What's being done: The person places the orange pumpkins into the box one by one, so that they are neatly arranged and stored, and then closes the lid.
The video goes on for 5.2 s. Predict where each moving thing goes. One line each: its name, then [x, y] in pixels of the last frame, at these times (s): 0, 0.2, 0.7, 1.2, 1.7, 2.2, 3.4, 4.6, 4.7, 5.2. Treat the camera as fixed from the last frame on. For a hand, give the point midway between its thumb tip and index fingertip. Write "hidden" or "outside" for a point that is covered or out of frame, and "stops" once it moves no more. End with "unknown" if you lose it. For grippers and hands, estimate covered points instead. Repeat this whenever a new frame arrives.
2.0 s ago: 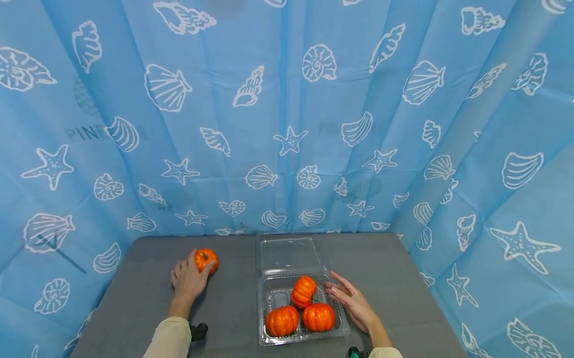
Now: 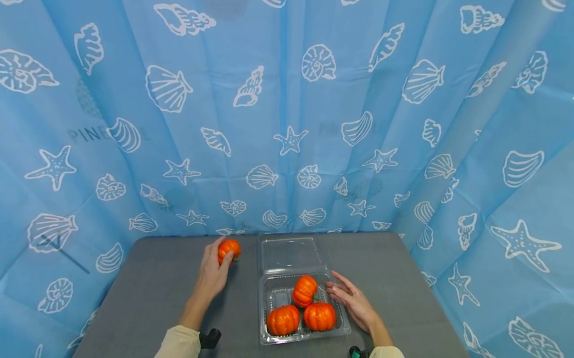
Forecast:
small orange pumpkin: [229, 251] [233, 250] [248, 254] [265, 262] [280, 280] [281, 287] stops
left hand: [234, 244] [237, 243] [256, 248] [272, 258] [285, 276] [287, 284] [286, 288] [261, 256] [261, 256] [265, 260]

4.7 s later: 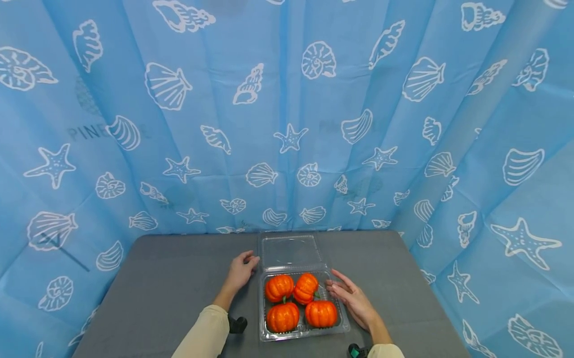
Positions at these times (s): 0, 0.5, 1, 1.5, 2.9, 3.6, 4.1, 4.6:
left hand: [261, 255] [265, 258] [264, 256] [265, 255] [266, 266] [265, 277] stops

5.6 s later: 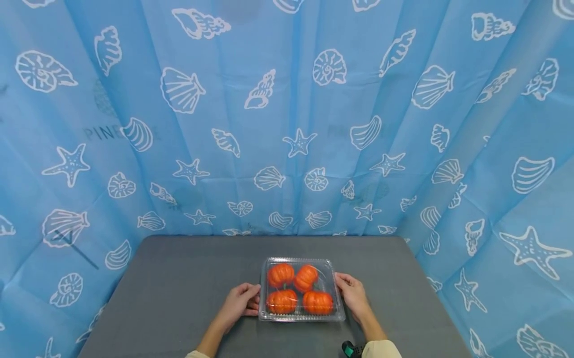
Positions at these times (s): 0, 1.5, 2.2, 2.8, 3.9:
small orange pumpkin: [281, 274] [280, 267] [276, 253] stops
clear plastic clamshell box: [300, 289] [299, 280] [294, 265] stops
left hand: [266, 290] [270, 305] [269, 289] stops
right hand: [341, 275] [338, 305] [331, 292] stops

